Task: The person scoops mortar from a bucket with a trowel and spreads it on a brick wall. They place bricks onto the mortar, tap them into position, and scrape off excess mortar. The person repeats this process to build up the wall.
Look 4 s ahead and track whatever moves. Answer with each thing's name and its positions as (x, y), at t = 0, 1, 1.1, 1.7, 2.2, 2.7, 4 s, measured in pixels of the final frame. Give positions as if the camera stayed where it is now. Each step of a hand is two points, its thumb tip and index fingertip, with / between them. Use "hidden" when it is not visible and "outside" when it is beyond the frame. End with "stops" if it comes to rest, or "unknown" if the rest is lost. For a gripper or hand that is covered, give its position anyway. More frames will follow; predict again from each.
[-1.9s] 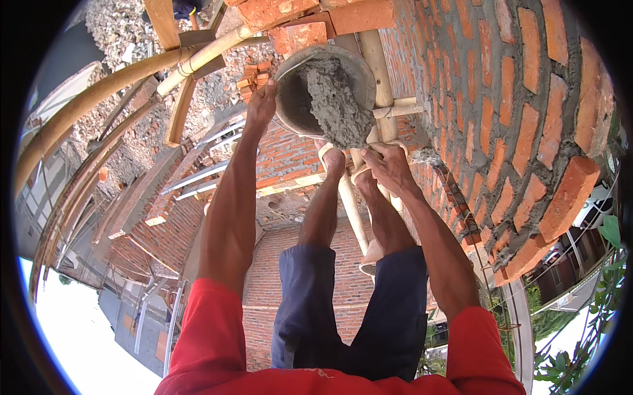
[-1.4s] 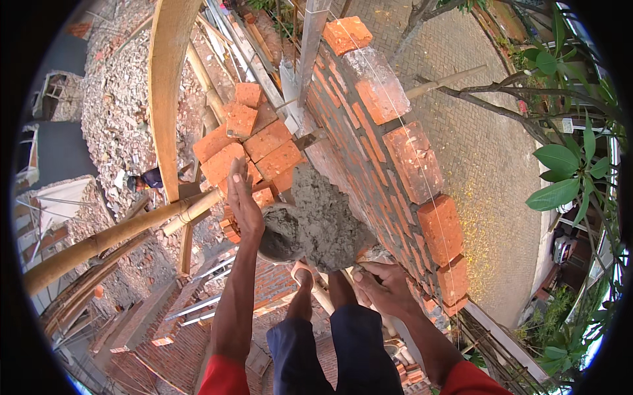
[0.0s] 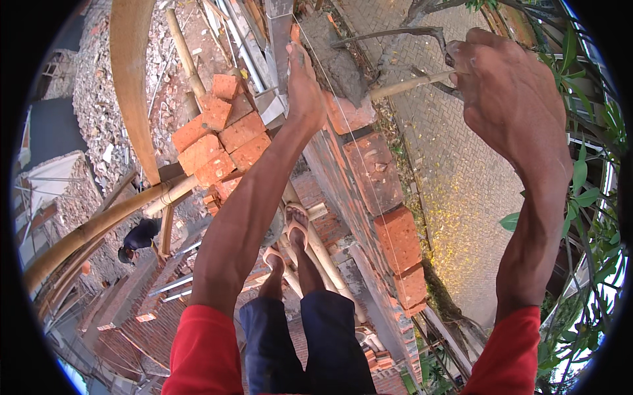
steel trowel with wooden handle: (381, 36) (389, 94) (399, 96) (387, 75) (351, 66) (389, 132) (350, 142)
left hand: (289, 45)/(298, 46) (293, 51)/(294, 42) (298, 56)/(294, 43) (281, 42)/(285, 34) (286, 31)/(294, 25) (305, 56)/(282, 33) (215, 273)/(223, 264)
right hand: (469, 77)/(463, 69) (425, 153)/(427, 155) (436, 148)/(439, 156) (412, 126)/(419, 139) (390, 97)/(399, 114) (429, 165)/(420, 184) (317, 185)/(323, 192)

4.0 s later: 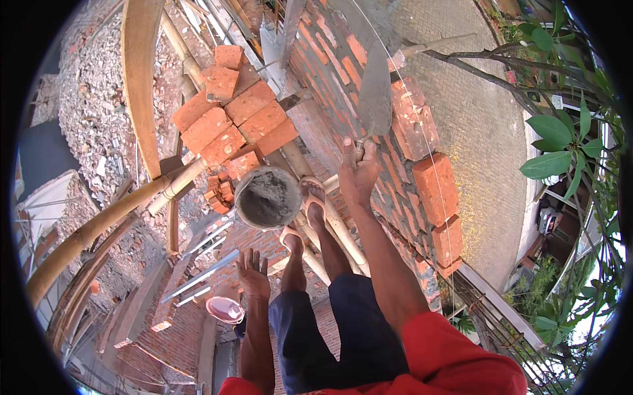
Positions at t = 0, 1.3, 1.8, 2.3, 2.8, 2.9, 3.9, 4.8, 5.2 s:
mortar bucket with wire handle: (268, 197) (282, 202) (279, 197) (267, 196) stops
steel trowel with wooden handle: (375, 94) (307, 206) (286, 211) (320, 224) (436, 104) (440, 110) (439, 137) (463, 144) (417, 86)
left hand: (232, 261)/(240, 250) (267, 209)/(270, 204) (242, 203)/(250, 210) (231, 175)/(229, 158) (368, 70)/(354, 52) (373, 75)/(357, 57) unknown
right hand: (345, 140)/(351, 148) (316, 215)/(319, 210) (302, 222)/(312, 221) (348, 250)/(356, 256) (440, 170)/(448, 166) (439, 173)/(450, 161) (455, 187)/(463, 175) (465, 196)/(464, 199) (437, 113)/(434, 131)

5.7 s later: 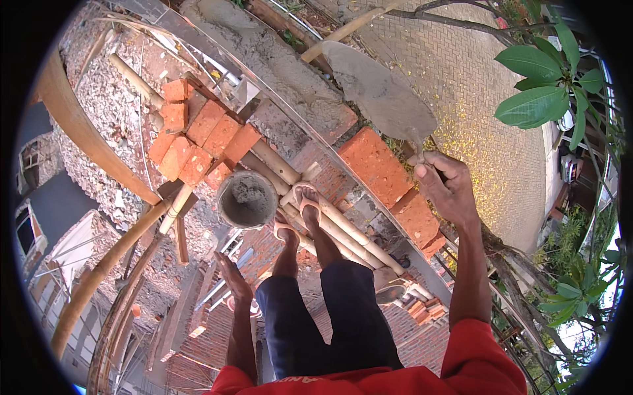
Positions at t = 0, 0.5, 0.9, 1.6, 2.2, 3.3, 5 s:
mortar bucket with wire handle: (246, 199) (246, 199) (246, 199) (263, 198) (267, 206) (247, 200) (247, 200)
steel trowel with wooden handle: (386, 99) (281, 103) (370, 177) (271, 195) (277, 207) (410, 155) (389, 140)
left hand: (222, 260)/(214, 253) (226, 258)/(222, 257) (229, 227)/(222, 235) (243, 209)/(246, 203) (244, 215)/(254, 219) (316, 159)/(309, 123) (374, 206)/(330, 170)
right hand: (415, 164)/(415, 169) (286, 162)/(296, 163) (351, 219)/(353, 218) (295, 196)/(292, 189) (287, 213)/(297, 212) (411, 221)/(418, 221) (395, 187)/(403, 189)

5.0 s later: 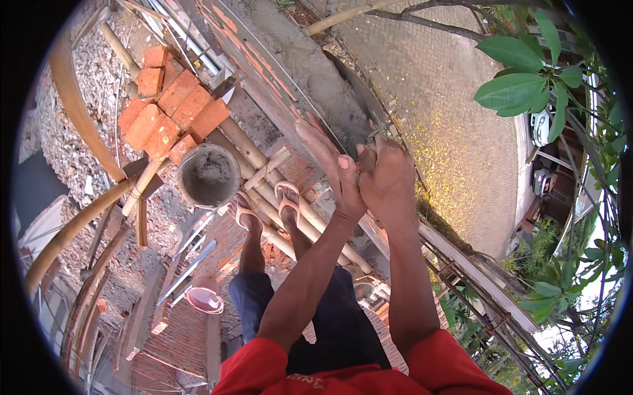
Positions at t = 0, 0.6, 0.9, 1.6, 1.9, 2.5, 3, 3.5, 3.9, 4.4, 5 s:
mortar bucket with wire handle: (209, 176) (209, 176) (209, 176) (221, 174) (211, 223) (211, 387) outside (164, 291) (147, 340) (163, 331) (152, 320)
steel trowel with wooden handle: (362, 97) (310, 155) (361, 155) (328, 176) (229, 193) (228, 337) (292, 391) (355, 263) (389, 165) (399, 168) (398, 157)
left hand: (343, 156)/(297, 124) (185, 206)/(175, 222) (182, 193)/(184, 199) (204, 185)/(204, 191) (186, 257)/(185, 255) outside outside (150, 340)/(134, 317) (144, 362)/(143, 356) (161, 351)/(163, 347) (148, 338)/(154, 334)
right hand: (366, 146)/(375, 150) (304, 201)/(317, 198) (327, 196)/(330, 196) (318, 216)/(325, 213) (276, 229)/(275, 212) (352, 357)/(365, 347) (336, 392)/(348, 378) (383, 297)/(373, 301) (388, 208)/(393, 205) (394, 217)/(401, 204) (392, 201)/(399, 191)

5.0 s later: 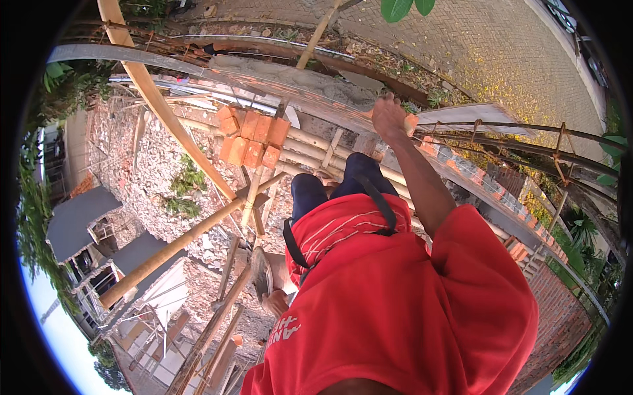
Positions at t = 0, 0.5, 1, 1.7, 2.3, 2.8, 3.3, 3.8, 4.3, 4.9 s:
mortar bucket with wire handle: (267, 276) (242, 261) (221, 250) (248, 182) (216, 166) (214, 164) (225, 171) (244, 166) (216, 162) (252, 140)
steel trowel with wooden handle: (364, 85) (383, 104) (352, 123) (333, 141) (239, 167) (205, 105) (258, 127) (277, 192) (259, 94) (271, 180)
left hand: (263, 291)/(269, 290) (232, 284)/(231, 279) (207, 282)/(204, 275) (235, 227)/(224, 225) (208, 230)/(203, 226) (209, 222)/(204, 222) (220, 226)/(215, 236) (213, 228)/(203, 219) (220, 214)/(213, 216) (221, 189)/(218, 189)
right hand: (380, 110)/(383, 103) (390, 131)/(396, 125) (351, 134)/(357, 131) (382, 164)/(385, 154) (313, 154)/(305, 141) (304, 137)/(297, 123) (316, 138)/(317, 129) (321, 198)/(341, 203) (340, 140)/(343, 128) (307, 190)/(323, 209)

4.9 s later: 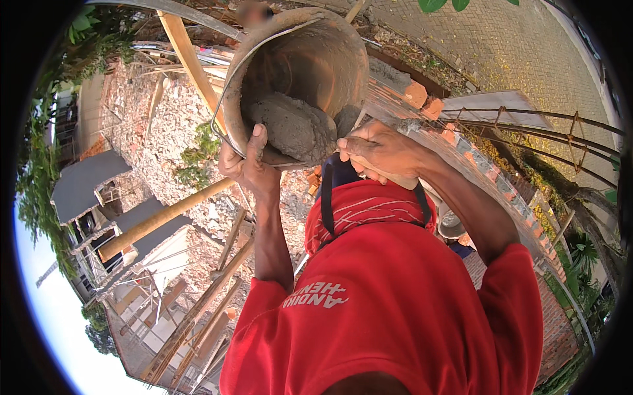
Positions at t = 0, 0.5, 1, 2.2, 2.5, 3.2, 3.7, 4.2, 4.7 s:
mortar bucket with wire handle: (295, 87) (275, 169) (255, 176) (278, 84) (282, 72) (285, 74) (317, 84) (258, 197) (299, 242)
steel trowel with wooden handle: (307, 128) (411, 109) (446, 111) (299, 55) (316, 38) (324, 61) (323, 133) (451, 102) (451, 99)
left hand: (255, 129)/(252, 130) (249, 181)/(251, 177) (231, 191)/(236, 189) (256, 136)/(250, 136) (257, 126)/(252, 130) (252, 128)/(248, 125) (283, 138)/(279, 142) (242, 215)/(240, 216) (297, 255)/(299, 253)
right hand: (341, 141)/(353, 165) (423, 132)/(425, 147) (446, 131)/(452, 129) (358, 107)/(357, 91) (365, 82)/(367, 73) (410, 93)/(405, 75) (368, 149)/(375, 160) (452, 146)/(455, 143) (452, 134)/(460, 134)

